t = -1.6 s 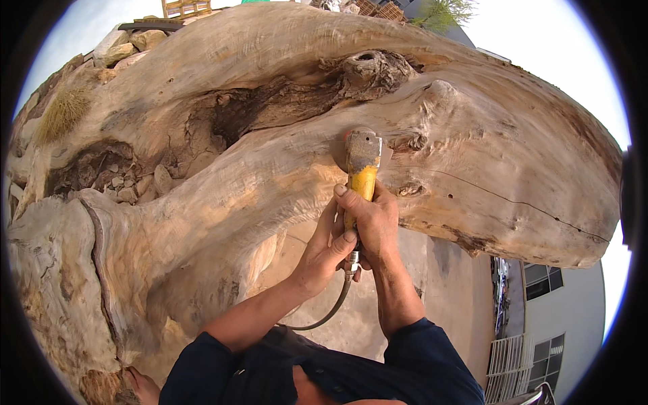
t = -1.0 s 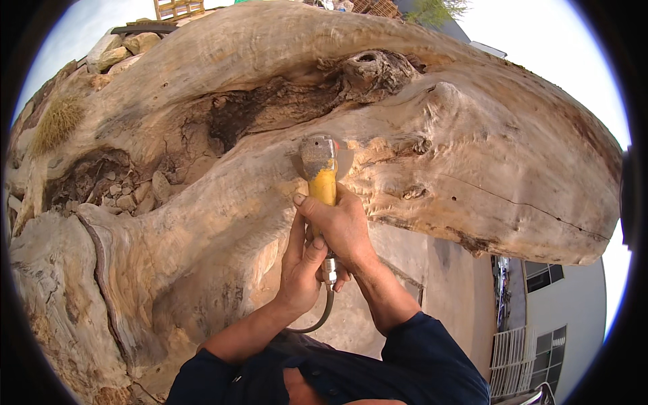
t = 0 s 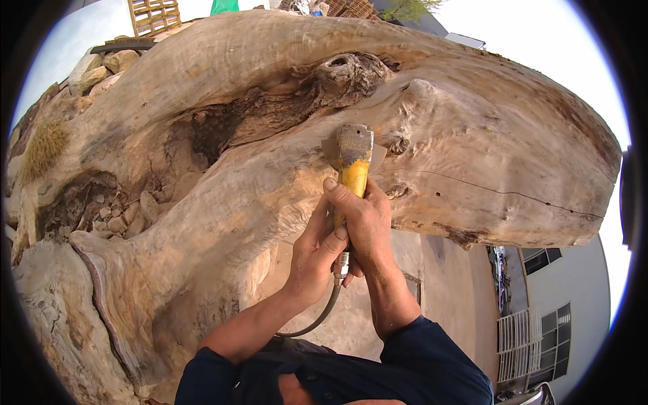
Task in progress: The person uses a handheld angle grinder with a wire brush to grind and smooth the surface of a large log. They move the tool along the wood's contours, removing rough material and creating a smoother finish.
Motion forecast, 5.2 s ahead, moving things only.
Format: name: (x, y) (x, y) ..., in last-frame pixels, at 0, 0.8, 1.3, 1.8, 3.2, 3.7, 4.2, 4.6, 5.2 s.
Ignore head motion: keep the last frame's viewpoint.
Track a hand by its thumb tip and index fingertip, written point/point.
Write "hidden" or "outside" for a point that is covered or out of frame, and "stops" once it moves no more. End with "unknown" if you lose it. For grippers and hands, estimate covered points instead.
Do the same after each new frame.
yellow angle grinder with red wire cup brush: (353, 172) (364, 142) (348, 162) (352, 142) (341, 196) (336, 196) (340, 194) (338, 198) (345, 195)
left hand: (341, 229)/(333, 195) (345, 193)/(341, 162) (330, 218)/(324, 185) (339, 194)/(333, 164) (334, 245)/(329, 218) (328, 249)/(321, 218) (331, 248)/(323, 216) (333, 251)/(322, 218) (335, 248)/(330, 220)
right hand: (328, 186)/(333, 187) (341, 146)/(342, 160) (332, 170)/(331, 180) (337, 149)/(333, 163) (323, 218)/(327, 203) (319, 220)/(321, 206) (324, 216)/(328, 204) (320, 219)/(323, 205) (329, 218)/(332, 206)

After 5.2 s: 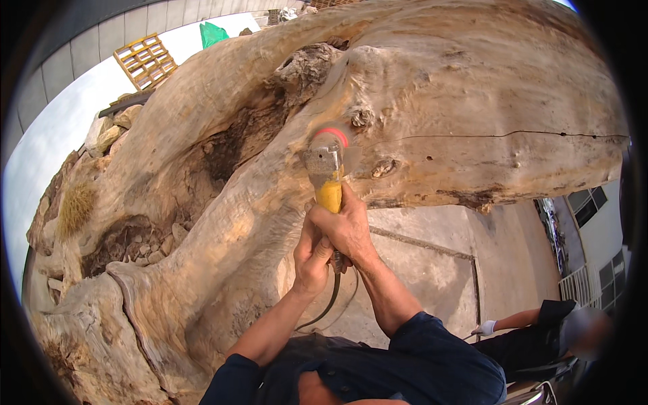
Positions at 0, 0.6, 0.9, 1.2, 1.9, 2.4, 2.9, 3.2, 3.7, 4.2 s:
yellow angle grinder with red wire cup brush: (328, 184) (308, 205) (325, 185) (317, 196) (279, 179) (239, 221) (248, 216) (228, 219) (196, 248) (231, 188)
left hand: (327, 237)/(323, 211) (321, 254)/(311, 227) (331, 237)/(326, 210) (331, 244)/(321, 216) (289, 227)/(282, 202) (255, 259)/(254, 238) (263, 256)/(257, 234) (244, 250)/(242, 232) (218, 272)/(210, 257) (246, 215)/(245, 197)
right hand: (314, 209)/(320, 198) (303, 231)/(305, 215) (315, 211)/(320, 197) (311, 220)/(313, 208) (271, 204)/(278, 199) (237, 242)/(249, 241) (243, 235)/(252, 230) (230, 234)/(241, 235) (199, 261)/(212, 264) (231, 199)/(242, 206)

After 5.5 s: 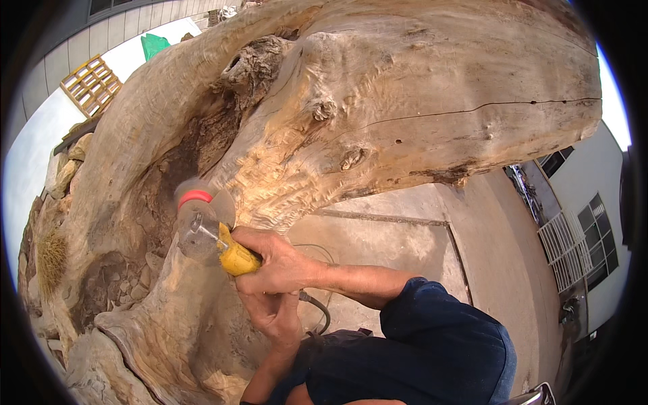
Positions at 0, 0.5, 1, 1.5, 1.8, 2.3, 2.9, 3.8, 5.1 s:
yellow angle grinder with red wire cup brush: (225, 249) (316, 292) (370, 282) (392, 275) (394, 268) (410, 264) (415, 264) (415, 272) (436, 253)
left hand: (293, 285)/(266, 265) (343, 306)/(323, 298) (385, 313)/(350, 301) (399, 306)/(395, 311) (403, 295)/(401, 301) (418, 288)/(411, 291) (430, 284)/(421, 287) (426, 274)/(419, 280) (450, 258)/(439, 264)
right hand: (250, 271)/(241, 249) (341, 314)/(323, 296) (384, 301)/(367, 288) (399, 286)/(385, 274) (408, 280)/(394, 267) (423, 277)/(410, 271) (420, 280)/(413, 277) (427, 279)/(420, 281) (445, 258)/(439, 261)

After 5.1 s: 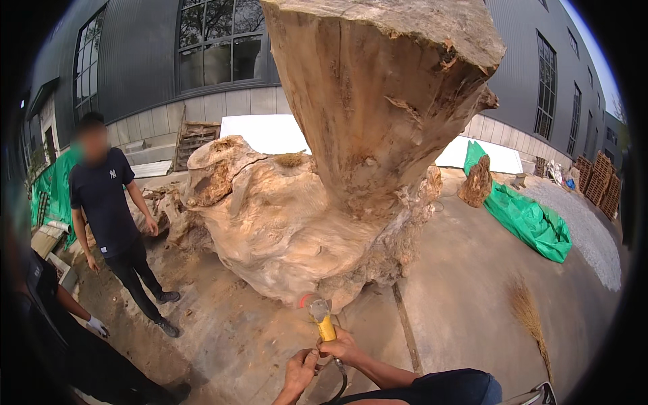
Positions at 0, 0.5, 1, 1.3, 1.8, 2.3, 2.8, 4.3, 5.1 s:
yellow angle grinder with red wire cup brush: (323, 321) (336, 326) (348, 302) (351, 271) (357, 227) (351, 187) (341, 153) (339, 164) (324, 177)
left hand: (318, 351)/(316, 350) (335, 348)/(322, 341) (352, 332)/(340, 310) (365, 308)/(355, 285) (377, 266)/(364, 236) (376, 224)/(367, 212) (367, 182)/(360, 171) (360, 192)/(348, 178) (336, 199)/(342, 196)
right hand: (319, 346)/(316, 337) (328, 348)/(326, 338) (335, 329)/(351, 302) (344, 299)/(367, 263) (355, 251)/(378, 217) (361, 221)/(372, 194) (356, 183)/(366, 167) (345, 190)/(353, 176) (335, 201)/(346, 199)

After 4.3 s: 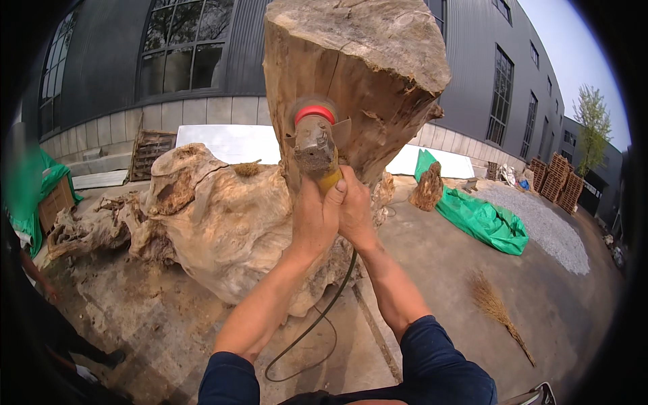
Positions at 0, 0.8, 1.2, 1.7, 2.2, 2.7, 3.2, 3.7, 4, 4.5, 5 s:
yellow angle grinder with red wire cup brush: (320, 162) (302, 175) (328, 196) (324, 202) (338, 203) (344, 214) (344, 221) (325, 218) (323, 204) (309, 186) (310, 210)
left hand: (340, 184)/(326, 174) (315, 193)/(316, 192) (338, 215)/(333, 214) (340, 219)/(330, 223) (355, 225)/(345, 214) (362, 230)/(349, 225) (359, 235)/(346, 236) (340, 227)/(331, 227) (334, 221)/(332, 218) (318, 203)/(323, 208) (313, 217)/(322, 223)
right hand: (325, 183)/(331, 172) (311, 196)/(321, 195) (332, 215)/(337, 205) (333, 219)/(336, 213) (343, 223)/(349, 212) (349, 229)/(353, 219) (346, 237)/(350, 229) (332, 231)/(335, 222) (329, 223)/(334, 212) (314, 206)/(323, 196) (314, 223)/(321, 223)

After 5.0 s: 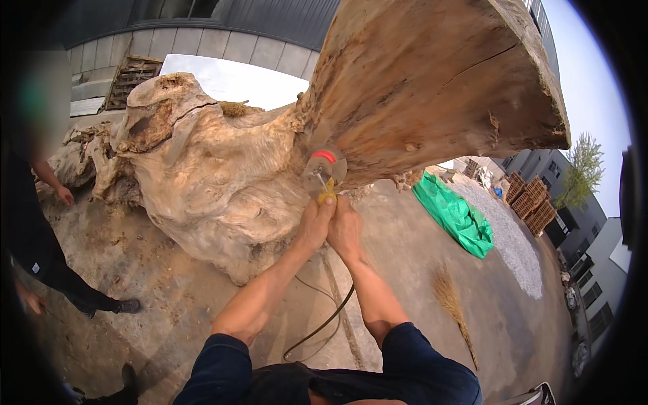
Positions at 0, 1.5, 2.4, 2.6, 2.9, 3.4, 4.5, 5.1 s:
yellow angle grinder with red wire cup brush: (324, 183) (335, 185) (346, 200) (355, 202) (341, 199) (334, 196) (313, 189) (306, 180)
left hand: (330, 195)/(333, 201) (343, 203)/(347, 199) (364, 211)/(361, 208) (376, 216)/(367, 207) (358, 209)/(356, 209) (347, 205)/(350, 206) (322, 198)/(329, 200) (320, 190)/(327, 189)
right hand: (325, 201)/(333, 202) (337, 207)/(346, 206) (355, 214)/(359, 205) (360, 214)/(365, 203) (349, 213)/(354, 207) (343, 208)/(346, 201) (326, 207)/(330, 202) (324, 198)/(328, 190)

